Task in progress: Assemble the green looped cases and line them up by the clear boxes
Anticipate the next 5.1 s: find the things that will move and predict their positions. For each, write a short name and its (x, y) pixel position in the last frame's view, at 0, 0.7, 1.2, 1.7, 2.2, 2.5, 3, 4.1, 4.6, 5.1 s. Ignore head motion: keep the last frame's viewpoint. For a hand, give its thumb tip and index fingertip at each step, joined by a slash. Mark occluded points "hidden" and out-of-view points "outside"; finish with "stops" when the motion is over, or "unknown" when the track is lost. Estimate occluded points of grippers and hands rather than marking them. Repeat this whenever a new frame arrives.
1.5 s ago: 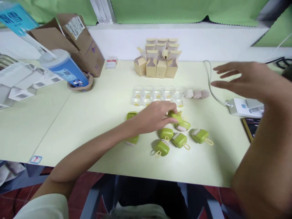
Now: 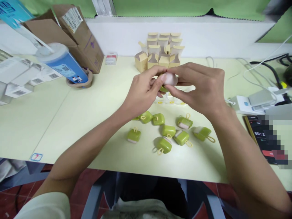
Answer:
pale pink rounded insert: (170, 79) (203, 96) (194, 98) (194, 97) (193, 98) stops
pale pink rounded insert: (183, 126) (183, 126) (183, 126) (183, 126) (183, 126) (183, 126) hidden (162, 145) (169, 100) (149, 101)
green looped case: (163, 86) (165, 80) (165, 82) (165, 82) (121, 111) (122, 113) stops
green looped case: (184, 122) (184, 122) (184, 122) (184, 122) (184, 122) (184, 122) (184, 124) (164, 155) (176, 106) (173, 118)
left hand: (174, 74)/(172, 75) (170, 75)/(167, 73) (169, 79)/(168, 74) (167, 83)/(169, 77) (122, 117)/(124, 108) (123, 120)/(121, 108) (115, 128)/(115, 114) (162, 150)/(168, 140) (181, 107)/(176, 96) (152, 111)/(151, 91)
right hand: (168, 82)/(160, 73) (204, 99)/(200, 95) (195, 103)/(195, 98) (193, 100)/(195, 94) (184, 115)/(188, 108) (211, 93)/(215, 93) (185, 128)/(178, 119) (170, 147)/(161, 136) (183, 103)/(175, 97) (172, 121)/(165, 113)

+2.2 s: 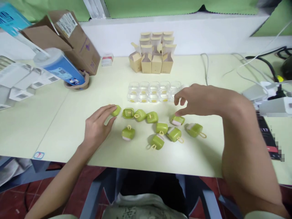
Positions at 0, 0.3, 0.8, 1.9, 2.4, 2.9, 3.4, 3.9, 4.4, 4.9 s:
pale pink rounded insert: (177, 123) (177, 123) hidden (153, 140) (156, 98) (138, 100) (157, 111) (197, 95) (196, 96) (194, 96)
green looped case: (178, 120) (178, 120) (176, 119) (155, 150) (164, 104) (166, 116) stops
left hand: (116, 116)/(119, 107) (118, 119)/(116, 107) (110, 127)/(110, 114) (152, 146)/(157, 136) (166, 105)/(164, 94) (143, 109)/(140, 91) (144, 118)/(144, 100) (120, 101)/(120, 93) stops
right hand: (176, 113)/(179, 106) (202, 90)/(207, 90) (178, 125)/(171, 117) (158, 143)/(152, 133) (168, 101)/(163, 95) (165, 118)/(159, 111) (158, 116)/(157, 102) (198, 98)/(196, 89) (196, 100)/(193, 92) (192, 101)/(189, 92)

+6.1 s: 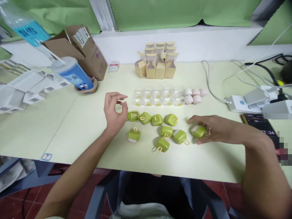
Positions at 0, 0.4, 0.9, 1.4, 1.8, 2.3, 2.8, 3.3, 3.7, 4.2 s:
pale pink rounded insert: hidden (185, 104) (185, 104) (185, 104) (186, 104) (172, 88) (203, 95) (207, 98) (204, 98) (203, 98)
green looped case: hidden (192, 103) (192, 104) (192, 104) (192, 104) (184, 114) (184, 117) stops
left hand: (124, 103)/(127, 98) (171, 113)/(175, 100) (188, 109)/(186, 103) (188, 109)/(189, 106) (192, 109)/(190, 101) (174, 94)/(179, 85) (188, 106)/(202, 94) (170, 89)/(184, 75) (173, 91)/(183, 77) (176, 108)/(182, 110)

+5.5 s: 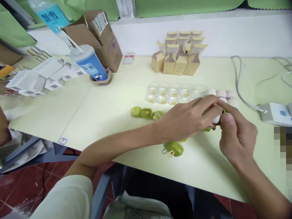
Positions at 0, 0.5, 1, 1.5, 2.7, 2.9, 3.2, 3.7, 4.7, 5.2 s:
pale pink rounded insert: (216, 118) (219, 121) (226, 116) (215, 95) (232, 108) (219, 111) (214, 111) stops
pale pink rounded insert: (144, 139) (144, 139) (144, 139) (144, 139) (144, 139) (144, 139) (144, 139) (144, 139) (149, 135) (230, 114)
green looped case: (221, 116) (222, 113) (222, 111) (222, 109) (199, 140) stops
green looped case: (149, 136) (149, 136) (149, 136) (149, 136) (149, 136) (149, 136) (149, 136) (149, 136) (144, 136) (224, 109)
left hand: (215, 116)/(218, 111) (207, 118)/(217, 117) (222, 112)/(230, 116) (219, 101)/(222, 92) (209, 105)/(207, 104) (204, 107)/(207, 110) (203, 107)/(207, 111) (203, 107)/(207, 111) (152, 137)/(151, 127) (229, 105)/(220, 110)

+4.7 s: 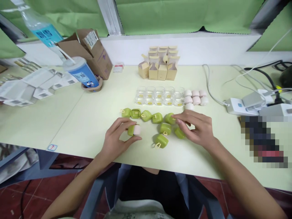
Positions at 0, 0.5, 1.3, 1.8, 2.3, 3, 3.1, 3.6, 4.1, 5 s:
pale pink rounded insert: (137, 130) (192, 105) (188, 105) (207, 94) (201, 108) (197, 107) stops
green looped case: (132, 130) (186, 101) (180, 94) (177, 90) (172, 84) (171, 89) (172, 90) (141, 132) stops
green looped case: (161, 141) (161, 141) (161, 141) (161, 141) (161, 141) (161, 141) (161, 141) (161, 141) (171, 118) hidden
left hand: (140, 132)/(139, 123) (191, 99)/(189, 104) (189, 105)/(200, 96) (186, 92)/(194, 85) (179, 83)/(185, 79) (180, 89)/(183, 84) (180, 90)/(182, 85) (141, 137)/(146, 128) (154, 130)/(161, 115) (181, 104)/(188, 104)
right hand: (178, 120)/(169, 117) (183, 110)/(186, 95) (185, 110)/(187, 94) (202, 100)/(209, 89) (201, 113)/(202, 107) (196, 111)/(198, 105) (196, 113)/(200, 105) (174, 137)/(157, 134) (169, 126)/(167, 114) (182, 112)/(185, 100)

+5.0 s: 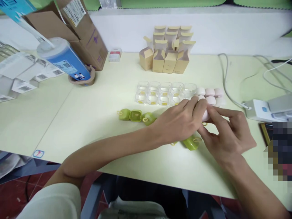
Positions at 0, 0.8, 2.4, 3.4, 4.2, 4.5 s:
pale pink rounded insert: (205, 114) (246, 108) (225, 110) stops
pale pink rounded insert: hidden hidden hidden (202, 121) (200, 114) (186, 74)
green looped case: hidden (194, 97) (159, 135) hidden (156, 138) (156, 138)
green looped case: (172, 137) (172, 137) (172, 137) (207, 119) (184, 128) (176, 131)
left hand: (198, 110)/(204, 110) (197, 104)/(201, 90) (154, 131)/(156, 134) (207, 129)/(197, 114) (211, 122)/(200, 113) (191, 78)/(189, 68)
right hand: (195, 119)/(202, 105) (236, 104)/(240, 101) (182, 133)/(177, 123) (204, 121)/(202, 112) (211, 118)/(207, 106) (178, 140)/(172, 135)

